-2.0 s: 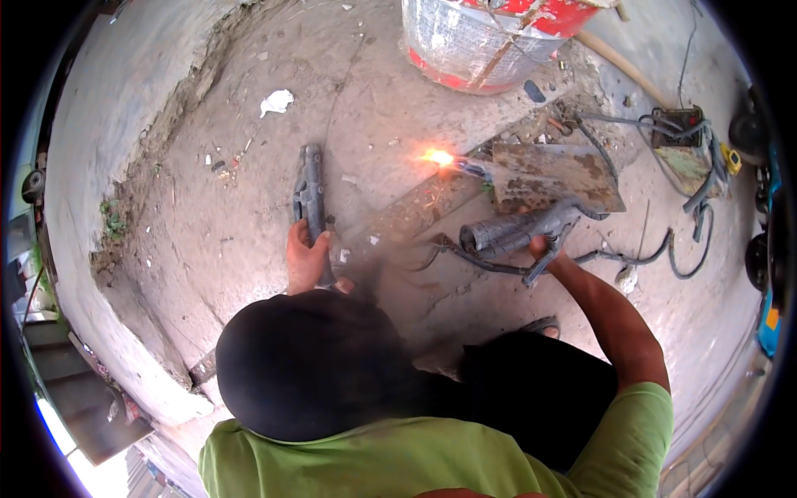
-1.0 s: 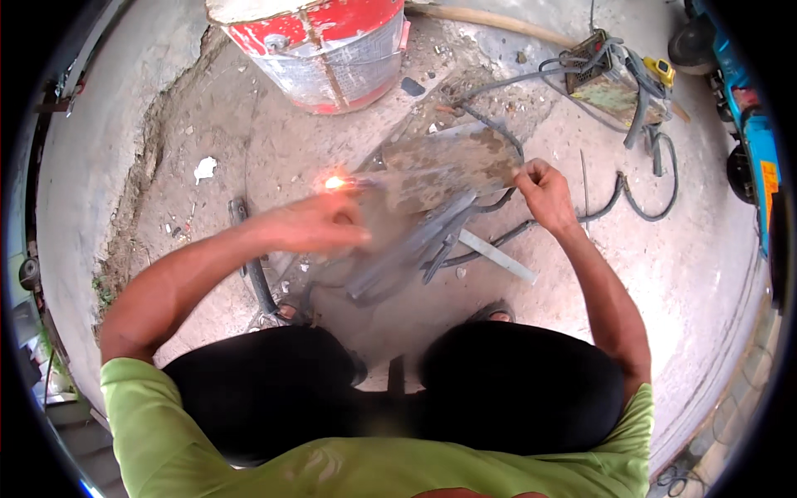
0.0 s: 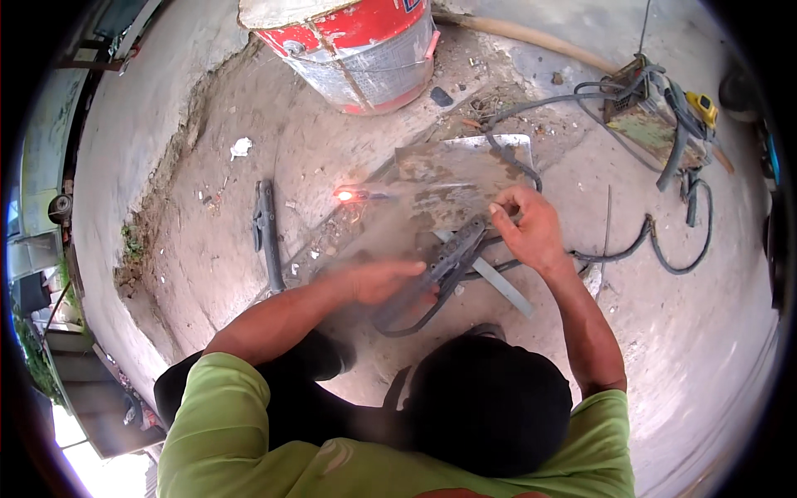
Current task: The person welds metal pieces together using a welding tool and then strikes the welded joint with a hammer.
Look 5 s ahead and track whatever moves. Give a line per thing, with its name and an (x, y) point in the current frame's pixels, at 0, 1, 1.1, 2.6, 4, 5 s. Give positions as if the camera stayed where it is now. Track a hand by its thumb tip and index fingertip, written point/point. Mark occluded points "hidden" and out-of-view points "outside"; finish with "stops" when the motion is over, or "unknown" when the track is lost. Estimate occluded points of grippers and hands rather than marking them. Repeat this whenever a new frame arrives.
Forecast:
rusty shovel blade: (456, 184) (456, 182) (456, 182) (493, 156) (456, 183) (453, 191)
claw hammer: (486, 270) (486, 270) (486, 270) (466, 249) (417, 267) (280, 156)
dark welding clamp with cable: (435, 274) (445, 277) (446, 281) (444, 333) stops
left hand: (423, 264)/(438, 281) (452, 284)/(457, 284) (453, 289)/(458, 285) (492, 292)/(490, 264) (384, 243)/(411, 248) (303, 179)/(300, 175)
right hand: (497, 208)/(504, 203) (532, 204)/(540, 198) (531, 204)/(539, 198) (516, 152)/(522, 152) (486, 216)/(487, 210) (470, 226)/(465, 222)

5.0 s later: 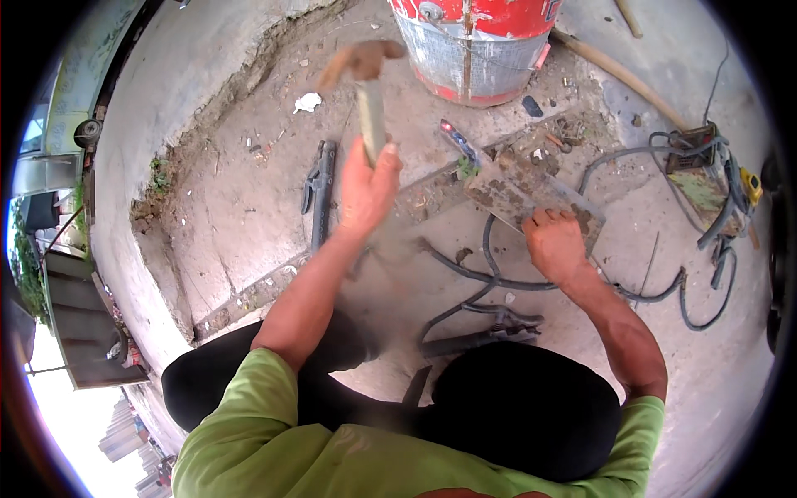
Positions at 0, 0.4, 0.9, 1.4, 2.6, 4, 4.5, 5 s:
rusty shovel blade: (523, 199) (518, 197) (513, 194) (512, 192) (513, 192) (522, 161) (522, 163) (516, 148)
claw hammer: (371, 118) (426, 134) (414, 152) (414, 167) (414, 150) (384, 93) (417, 123) (432, 133)
left hand: (391, 150)/(386, 145) (426, 167)/(411, 158) (410, 181)/(396, 172) (406, 183)/(395, 173) (411, 177)/(399, 167) (370, 128)/(360, 126) (411, 152)/(404, 144) (420, 164)/(412, 157)
right hand: (538, 238)/(534, 233) (528, 240)/(525, 234) (518, 240)/(514, 231) (516, 236)/(512, 230) (511, 239)/(507, 228) (551, 178)/(558, 170) (553, 178)/(565, 167) (547, 152)/(560, 139)

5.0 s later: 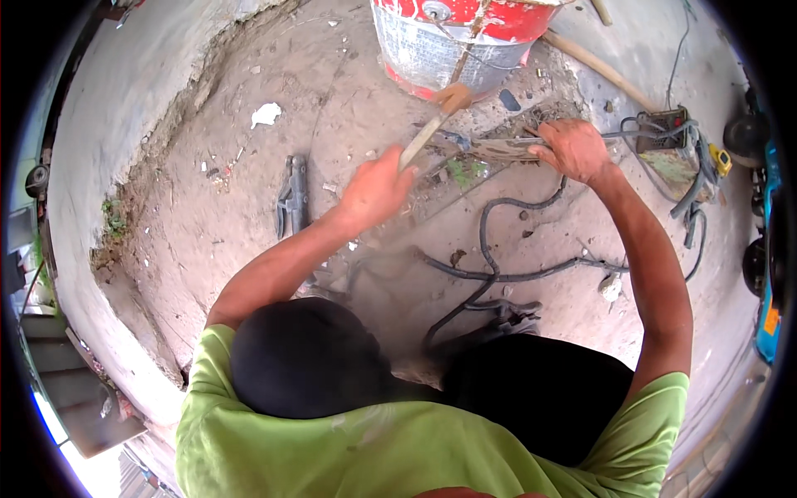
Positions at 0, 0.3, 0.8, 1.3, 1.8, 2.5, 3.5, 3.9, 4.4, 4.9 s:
rusty shovel blade: (502, 147) (502, 150) (498, 146) (498, 142) (498, 137) (494, 136) (496, 143) (494, 143) (500, 160) (512, 182)
claw hammer: (421, 141) (421, 142) (418, 151) (420, 171) (419, 163) (415, 161) (397, 155) (394, 160) (393, 166) (378, 170)
left hand: (409, 175)/(397, 166) (411, 171)/(399, 164) (413, 184)/(400, 179) (408, 194)/(395, 188) (411, 190)/(396, 182) (408, 187)/(396, 179) (399, 184)/(388, 178) (393, 188)/(383, 179) (386, 192)/(375, 186) (378, 203)/(367, 194)
right hand: (535, 150)/(545, 135) (532, 152)/(545, 139) (530, 145)/(543, 132) (527, 134)/(540, 121) (526, 125)/(542, 114) (521, 124)/(537, 110) (521, 138)/(539, 123) (521, 142)/(533, 122) (523, 165)/(535, 143) (525, 216)/(530, 199)

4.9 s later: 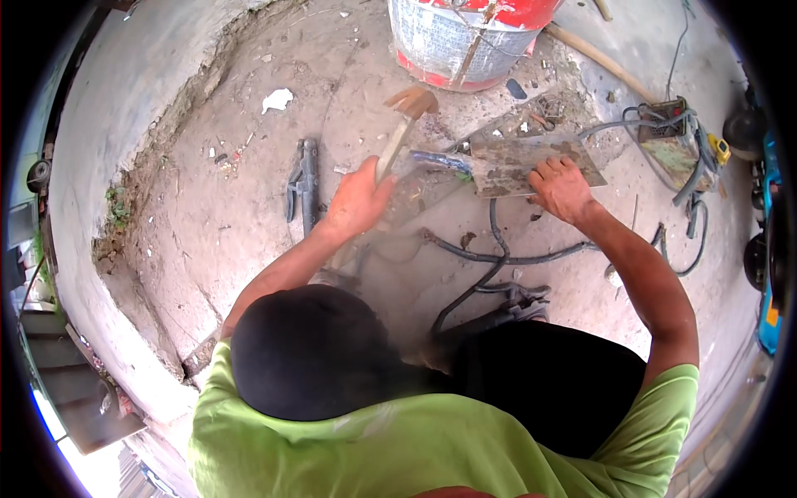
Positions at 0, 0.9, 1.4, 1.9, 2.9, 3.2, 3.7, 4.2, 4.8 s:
rusty shovel blade: (521, 166) (509, 177) (502, 182) (507, 198) (507, 189) (507, 190) (504, 185) stops
claw hammer: (391, 149) (372, 160) (386, 165) (393, 174) (367, 167) (359, 149) (366, 165) (359, 152) (351, 149)
left hand: (391, 181)/(380, 173) (372, 192)/(359, 185) (379, 188)/(368, 181) (386, 200)/(376, 191) (366, 186)/(354, 180) (365, 179)/(353, 175) (362, 181)/(351, 176) stops
right hand: (534, 199)/(538, 182) (523, 208)/(519, 198) (504, 221)/(508, 211) (588, 204)/(602, 205) (546, 241)/(542, 246) (549, 238)/(544, 241) (548, 232)/(543, 241) (547, 232)/(541, 244) (546, 226)/(543, 247)

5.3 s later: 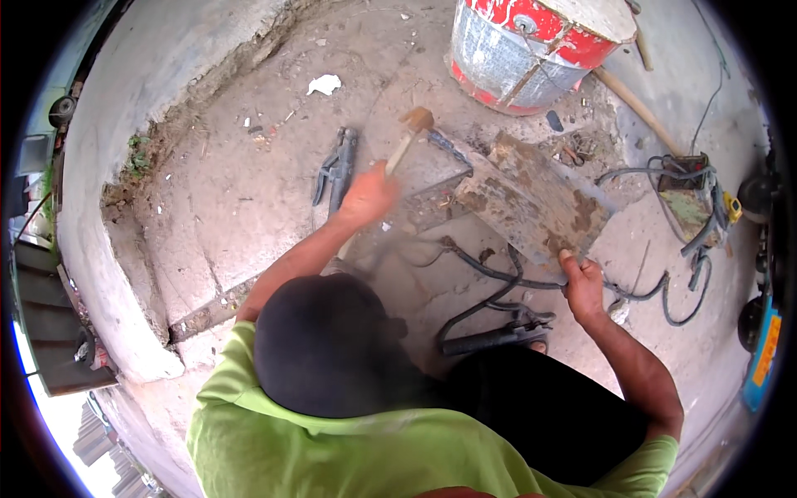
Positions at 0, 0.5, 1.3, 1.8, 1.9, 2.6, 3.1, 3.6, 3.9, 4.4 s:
rusty shovel blade: (529, 200) (524, 205) (520, 209) (515, 209) (514, 211) (517, 209) (525, 201) (528, 195) (537, 197) (533, 200)
claw hammer: (396, 157) (398, 133) (396, 142) (404, 173) (403, 173) (397, 173) (346, 198) (350, 285) (378, 235) (430, 195)
left hand: (394, 175)/(384, 168) (405, 159)/(393, 154) (401, 168)/(392, 162) (404, 190)/(392, 183) (400, 195)/(390, 187) (390, 197)/(383, 189) (347, 225)/(339, 228) (360, 319)/(354, 312) (381, 268)/(373, 265) (423, 219)/(413, 207)
right hand: (566, 252)/(562, 272) (573, 246)/(571, 259) (569, 247)/(568, 260) (561, 256)/(559, 271) (562, 255)/(560, 273) (576, 249)/(584, 272) (595, 229)/(606, 250) (598, 217)/(612, 238) (607, 206)/(616, 230) (603, 218)/(612, 236)

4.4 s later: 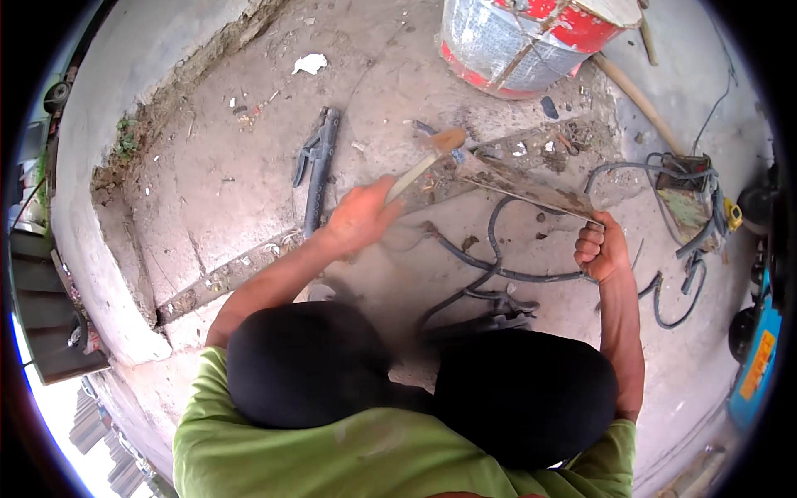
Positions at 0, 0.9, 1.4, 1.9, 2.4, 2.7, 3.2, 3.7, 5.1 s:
rusty shovel blade: (521, 187) (514, 187) (516, 190) (513, 192) (509, 192) (509, 193) (508, 193) (509, 199) (505, 218)
claw hammer: (408, 178) (400, 163) (399, 177) (400, 173) (384, 180) (386, 177) (393, 190) (375, 165) (350, 197)
left hand: (400, 203)/(391, 190) (397, 190)/(385, 179) (387, 198)/(376, 189) (391, 198)/(379, 190) (386, 201)/(376, 192) (388, 200)/(377, 191) (387, 209)/(374, 201) (374, 191)/(362, 180) (356, 223)/(350, 224)
right hand: (594, 210)/(603, 230) (586, 216)/(593, 236) (585, 216)/(593, 237) (586, 219)/(587, 237) (584, 220)/(586, 243) (583, 220)/(583, 240) (582, 223)/(580, 240) (580, 227)/(576, 244) (548, 277)/(533, 284)

